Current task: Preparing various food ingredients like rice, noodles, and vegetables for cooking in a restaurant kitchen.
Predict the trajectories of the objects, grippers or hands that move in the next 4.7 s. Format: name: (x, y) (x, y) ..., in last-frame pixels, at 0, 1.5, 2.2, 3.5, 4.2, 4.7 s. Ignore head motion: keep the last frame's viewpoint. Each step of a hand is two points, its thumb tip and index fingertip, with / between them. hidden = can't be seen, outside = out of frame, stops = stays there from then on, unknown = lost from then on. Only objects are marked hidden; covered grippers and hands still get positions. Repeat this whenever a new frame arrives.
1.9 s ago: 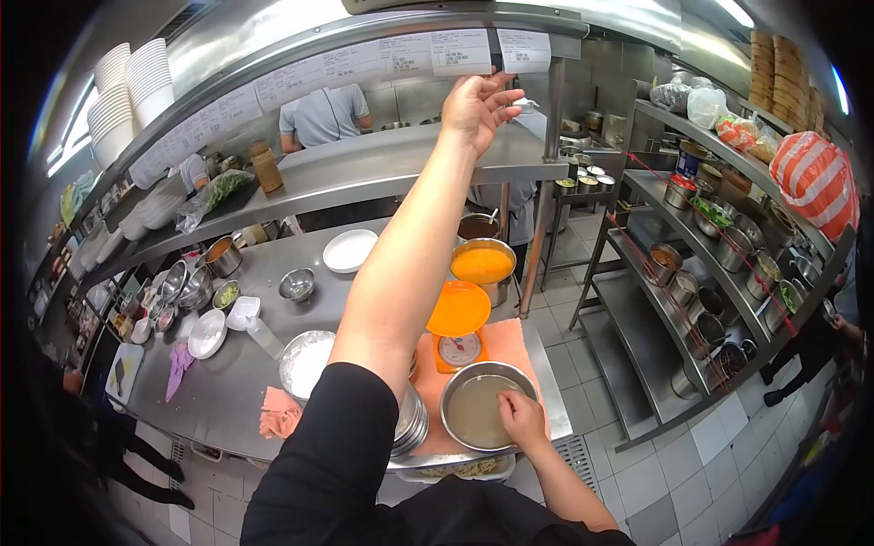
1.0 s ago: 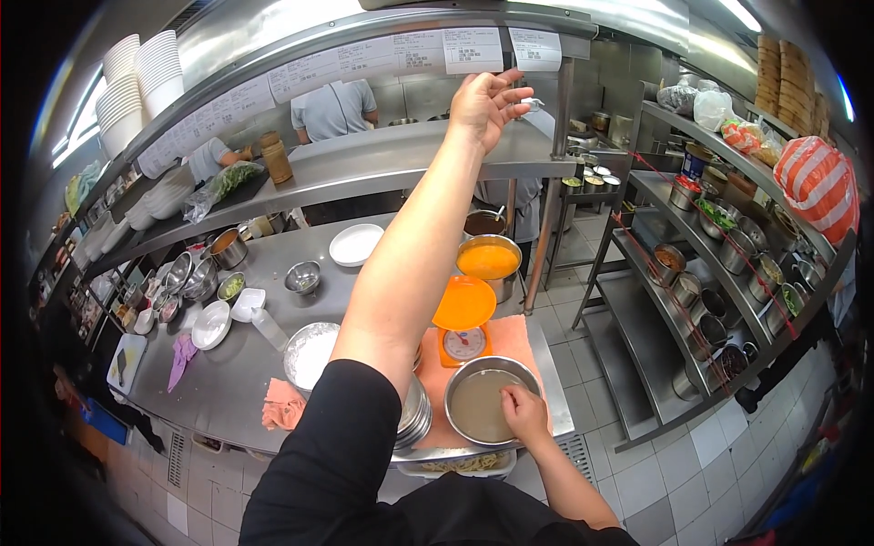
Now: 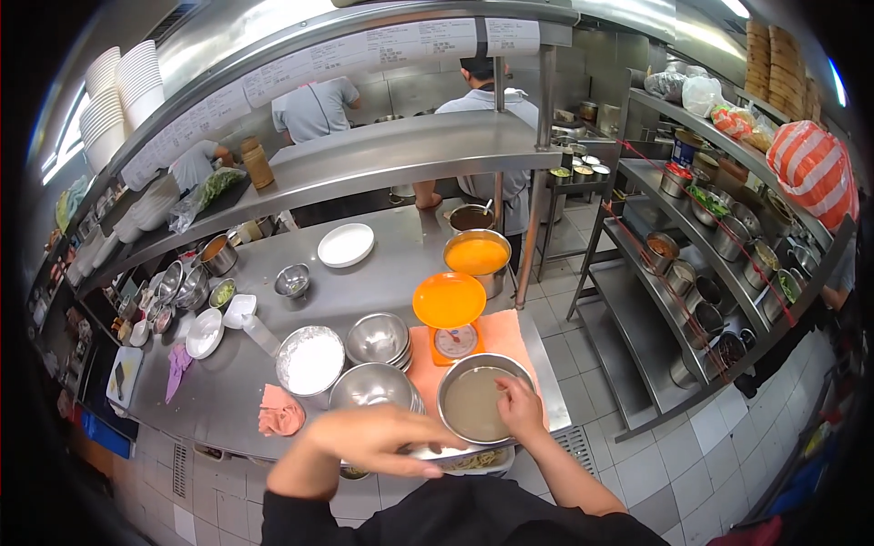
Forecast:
left hand: (434, 476)/(460, 451) (441, 471)/(431, 471) (638, 528)/(630, 527) unknown
right hand: (504, 390)/(501, 383) (552, 545)/(545, 543) outside unknown

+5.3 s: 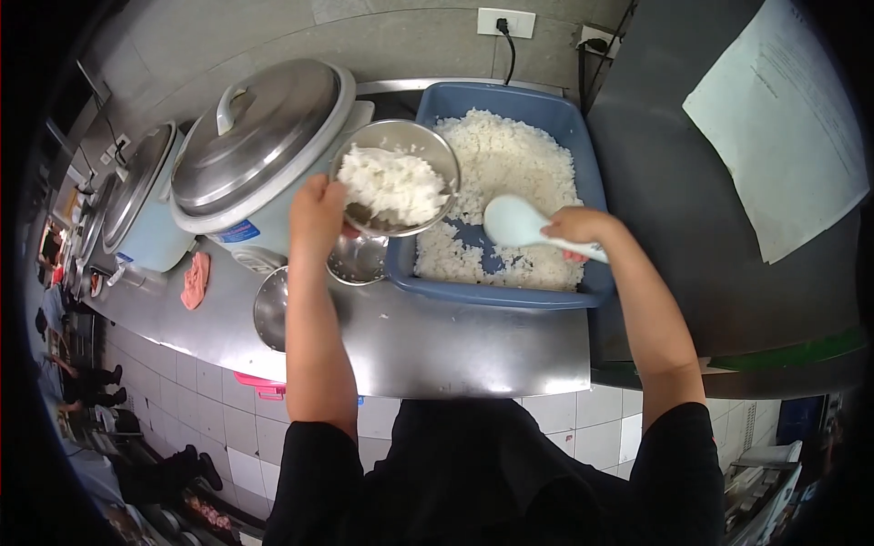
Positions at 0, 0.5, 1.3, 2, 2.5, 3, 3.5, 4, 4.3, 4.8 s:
steel rice bowl: (396, 177) (530, 243) outside outside outside outside outside outside outside outside
left hand: (340, 182)/(342, 196) (477, 204)/(469, 210) (562, 344)/(559, 335) (690, 419)/(688, 415) (681, 455)/(681, 449) (690, 464)/(690, 458) (722, 461)/(719, 460) (733, 536)/(729, 533) outside outside
right hand: (545, 230)/(553, 242) (562, 279)/(563, 282) outside outside outside outside outside outside outside outside

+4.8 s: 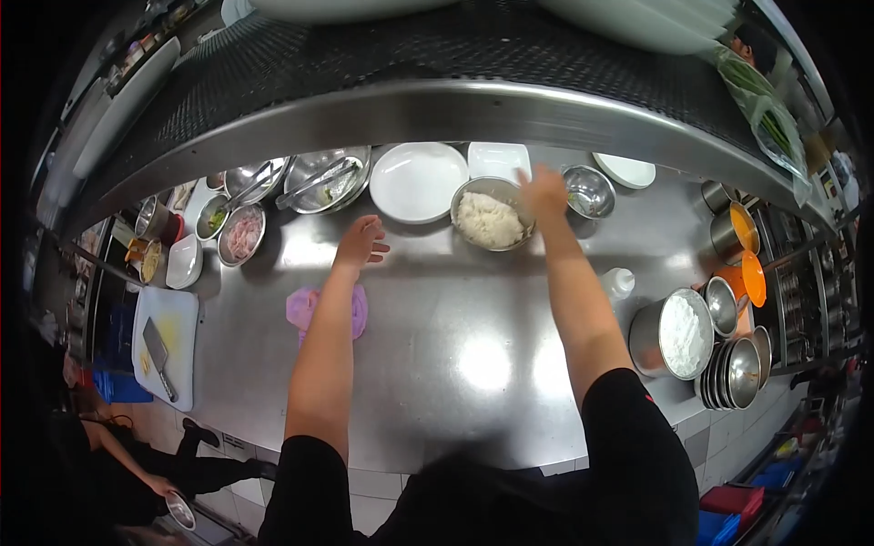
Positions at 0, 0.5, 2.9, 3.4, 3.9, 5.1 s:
steel vegetable bowl: (589, 192) (554, 172) hidden (303, 444) (264, 423) (249, 409)
steel meat bowl: hidden hidden (303, 444) (314, 444) (260, 425) hidden
left hand: (378, 220)/(379, 220) (329, 410)/(338, 402) (305, 442)/(303, 446) (302, 447)/(304, 447) (261, 429)/(264, 432) (235, 415)/(237, 417)
right hand: (520, 178)/(539, 170) (543, 190)/(548, 189) (417, 388)/(427, 385) (332, 430)/(339, 424) (293, 351)/(294, 334) (265, 373)/(269, 363)

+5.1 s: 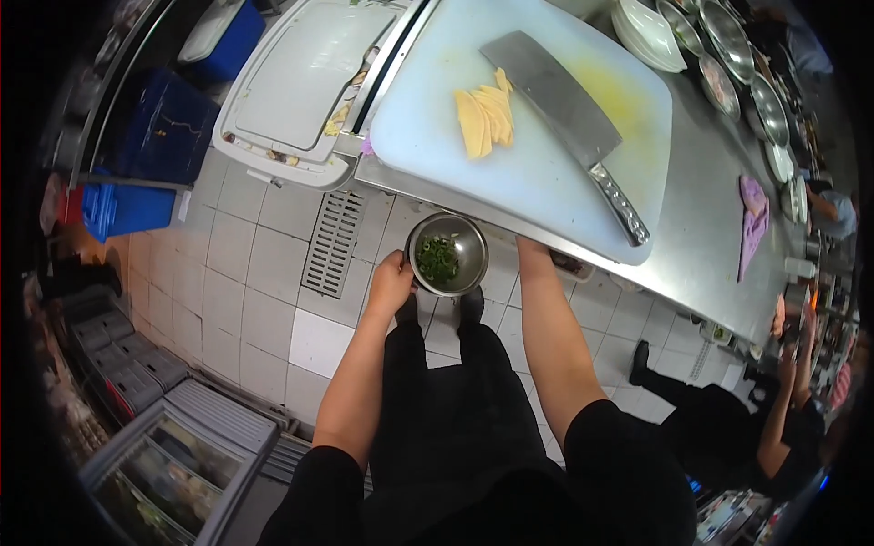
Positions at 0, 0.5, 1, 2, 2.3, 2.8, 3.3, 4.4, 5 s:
steel vegetable bowl: (448, 254) (487, 274) (665, 350) (783, 187) (783, 187) (783, 187) hidden hidden hidden
steel meat bowl: hidden hidden (641, 343) (796, 181) stops
white square dish: hidden hidden hidden hidden hidden hidden (776, 220) (799, 224) (799, 224)
left hand: (408, 264)/(409, 268) (451, 254)/(446, 258) (608, 306)/(599, 296) (719, 160)/(710, 152) (724, 186)/(717, 178) (741, 172)/(727, 171) (736, 148)/(722, 149) (454, 256)/(450, 261) (448, 210)/(454, 218)
right hand: (504, 199)/(513, 186) (509, 282)/(514, 269) (667, 361)/(672, 356) (852, 199)/(855, 201) unknown

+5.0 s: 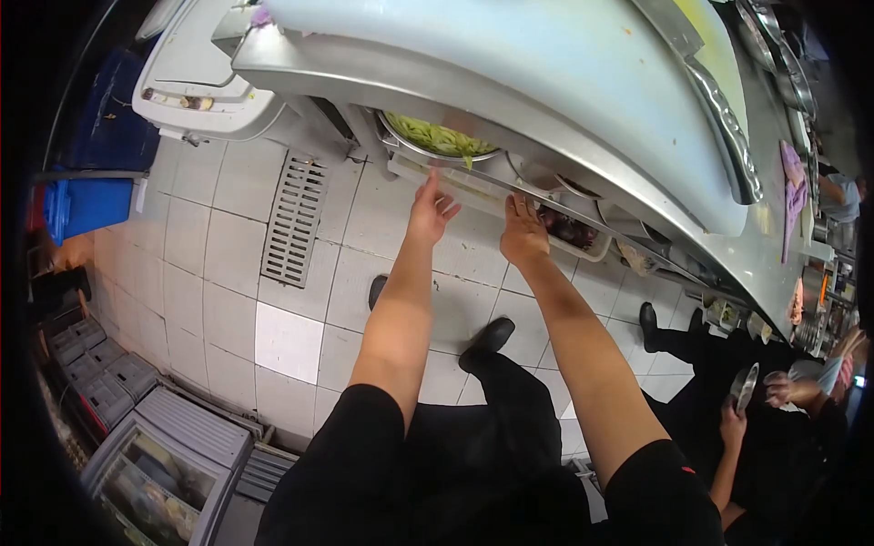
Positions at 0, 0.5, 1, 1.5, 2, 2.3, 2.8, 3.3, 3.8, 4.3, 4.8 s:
translucent plastic noodle bin: (457, 186) (454, 228) (459, 220) (459, 220) (459, 220) (441, 191) (518, 156) (518, 156) hidden hidden hidden
block of dried noodles: hidden (457, 223) (466, 234) (467, 245) (383, 304) (395, 240) (504, 273) (733, 376) (852, 315) hidden hidden
left hand: (430, 175)/(438, 186) (450, 265)/(438, 270) (455, 239)/(446, 243) (427, 240)/(428, 246) (377, 317)/(395, 305) (382, 253)/(398, 239) (488, 284)/(495, 292) (652, 312)/(633, 306) (782, 280)/(775, 278) (845, 232)/(836, 233) (772, 196)/(760, 195)
right hand: (512, 227)/(513, 195) (527, 226)/(529, 203) (492, 234)/(505, 229) (496, 244)/(498, 235) (491, 240)/(479, 234) (496, 199)/(492, 200) (506, 348)/(516, 315) (662, 409)/(674, 380) (776, 329)/(801, 316) (833, 278)/(829, 263) (810, 212)/(807, 210)

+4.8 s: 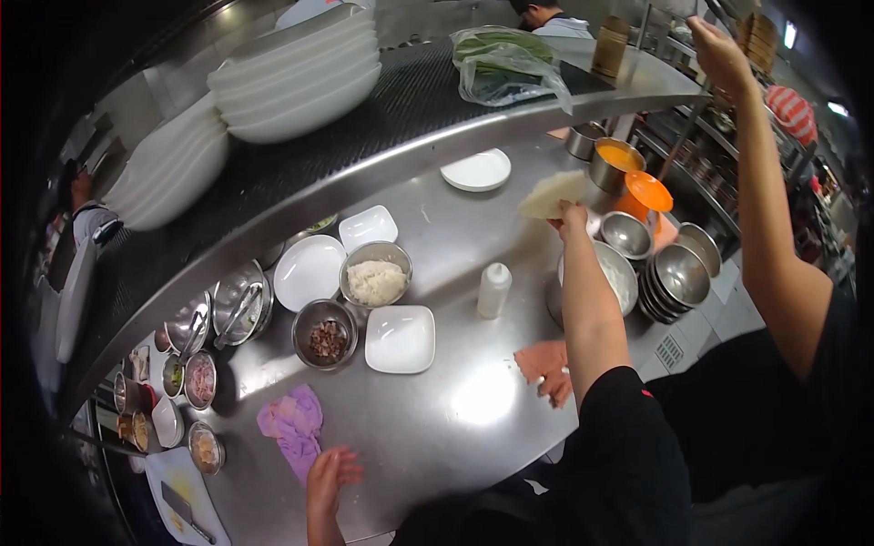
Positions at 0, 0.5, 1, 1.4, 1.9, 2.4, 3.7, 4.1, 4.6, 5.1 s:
white oval plate: (75, 300) (75, 300) (101, 276) (154, 441) (454, 241) (485, 218) (496, 217) stops
translucent squeeze bottle: (493, 291) (493, 291) (493, 291) (493, 291) (493, 291) (494, 290) (546, 271) stops
small empty steel bowl: (625, 235) (625, 235) (625, 235) (625, 235) (625, 235) (625, 235) (623, 219) (625, 214) (631, 327) (478, 467)
left hand: (338, 457)/(348, 452) (196, 480)/(199, 470) (87, 293)/(90, 298) (140, 527)/(132, 498) (377, 407)/(372, 391) (494, 319)/(467, 290) (392, 422)/(373, 396) (402, 419)/(384, 393) (403, 394)/(409, 390) (435, 426)/(429, 427)
right hand: (563, 195)/(564, 193) (551, 197)/(552, 193) (523, 422)/(517, 418) (396, 464)/(377, 454) (530, 242)/(510, 248) (506, 224)/(500, 230) (635, 189)/(637, 191) (642, 182)/(639, 192) (608, 252)/(604, 249) (431, 484)/(437, 477)

